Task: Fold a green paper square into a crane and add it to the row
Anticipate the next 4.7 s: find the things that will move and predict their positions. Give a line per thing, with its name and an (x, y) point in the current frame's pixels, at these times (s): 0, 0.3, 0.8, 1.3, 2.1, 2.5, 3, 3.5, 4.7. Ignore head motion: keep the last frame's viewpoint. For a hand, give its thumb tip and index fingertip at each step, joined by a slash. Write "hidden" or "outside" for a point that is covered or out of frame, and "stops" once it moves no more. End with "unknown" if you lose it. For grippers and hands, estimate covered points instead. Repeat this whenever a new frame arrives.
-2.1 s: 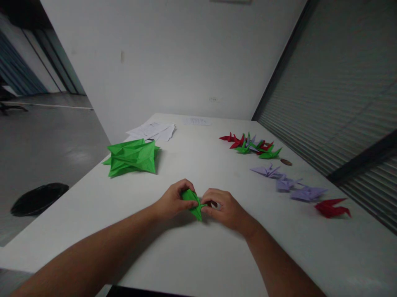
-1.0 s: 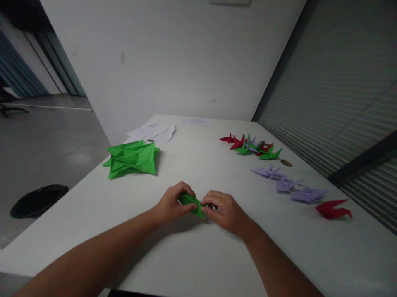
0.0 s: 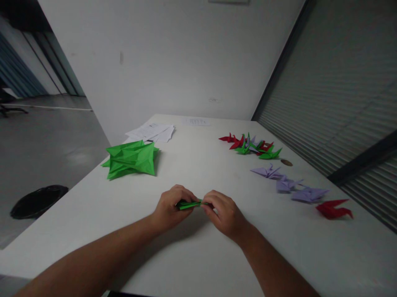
green paper crane: (190, 205) (190, 208) (190, 206) (192, 200) (198, 203) (195, 189) stops
left hand: (196, 205)/(191, 207) (196, 208)/(190, 209) (194, 207)/(189, 208) (197, 202)/(188, 196) (197, 198)/(192, 196) (194, 193)/(186, 187) (197, 202)/(190, 192) (198, 201)/(190, 192) (197, 199)/(196, 194)
right hand: (204, 205)/(203, 209) (205, 206)/(204, 211) (203, 205)/(202, 209) (202, 204)/(202, 205) (203, 197)/(206, 203) (210, 186)/(211, 191) (203, 196)/(209, 190) (203, 198)/(204, 196) (201, 197)/(202, 197)

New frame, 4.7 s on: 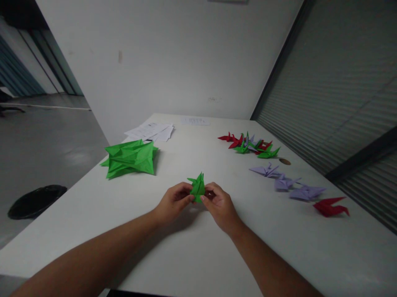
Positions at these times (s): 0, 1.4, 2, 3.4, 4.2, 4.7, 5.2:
green paper crane: (198, 188) (197, 194) (198, 194) (199, 197) (197, 193) stops
left hand: (197, 197)/(196, 193) (192, 197)/(192, 199) (197, 199)/(190, 198) (196, 195)/(193, 193) (198, 203)/(200, 188) (197, 199)/(195, 182) (197, 199)/(190, 194)
right hand: (201, 195)/(201, 196) (206, 200)/(199, 194) (201, 197)/(206, 203) (199, 198)/(200, 201) (201, 196)/(208, 199) (202, 194)/(205, 190) (202, 195)/(205, 195)

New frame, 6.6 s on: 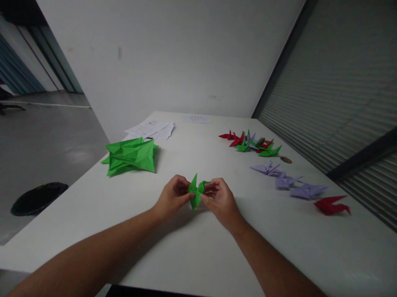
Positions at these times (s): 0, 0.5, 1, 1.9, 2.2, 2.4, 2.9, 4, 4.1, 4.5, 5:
left hand: (196, 195)/(187, 187) (196, 195)/(188, 185) (194, 187)/(192, 184) (195, 192)/(195, 191) (196, 195)/(194, 193) (196, 194)/(194, 193) (194, 188)/(196, 190) (193, 207)/(196, 192) (194, 207)/(196, 192) (194, 206)/(196, 193) (194, 207)/(195, 197)
right hand: (200, 195)/(207, 187) (201, 196)/(208, 190) (204, 191)/(209, 188) (198, 204)/(198, 189) (196, 206)/(196, 190) (196, 205)/(197, 192) (198, 204)/(200, 192) (201, 207)/(200, 193) (202, 207)/(201, 193) (203, 209)/(201, 196) (204, 206)/(201, 199)

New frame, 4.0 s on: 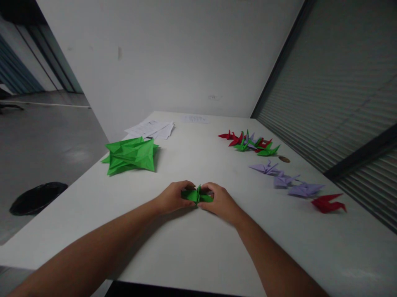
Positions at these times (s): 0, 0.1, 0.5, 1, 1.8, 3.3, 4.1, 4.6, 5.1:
left hand: (193, 205)/(195, 190) (193, 205)/(195, 190) (193, 204)/(195, 192) (193, 205)/(195, 195) (198, 209)/(199, 192) (195, 206)/(194, 197) (193, 207)/(195, 192) (189, 196)/(194, 189) (192, 200)/(190, 197)
right hand: (201, 205)/(199, 191) (201, 205)/(200, 191) (202, 207)/(201, 194) (204, 204)/(200, 197) (198, 207)/(198, 198) (202, 207)/(199, 193) (202, 206)/(200, 199) (201, 205)/(203, 197) (202, 198)/(198, 192)

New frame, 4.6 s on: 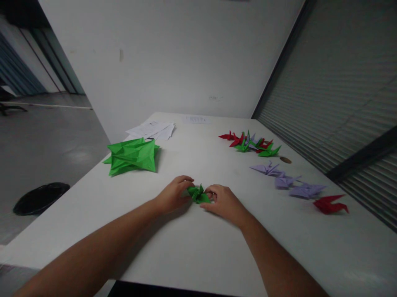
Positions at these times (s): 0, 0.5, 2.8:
left hand: (190, 196)/(195, 190) (194, 200)/(191, 198) (192, 199)/(196, 201)

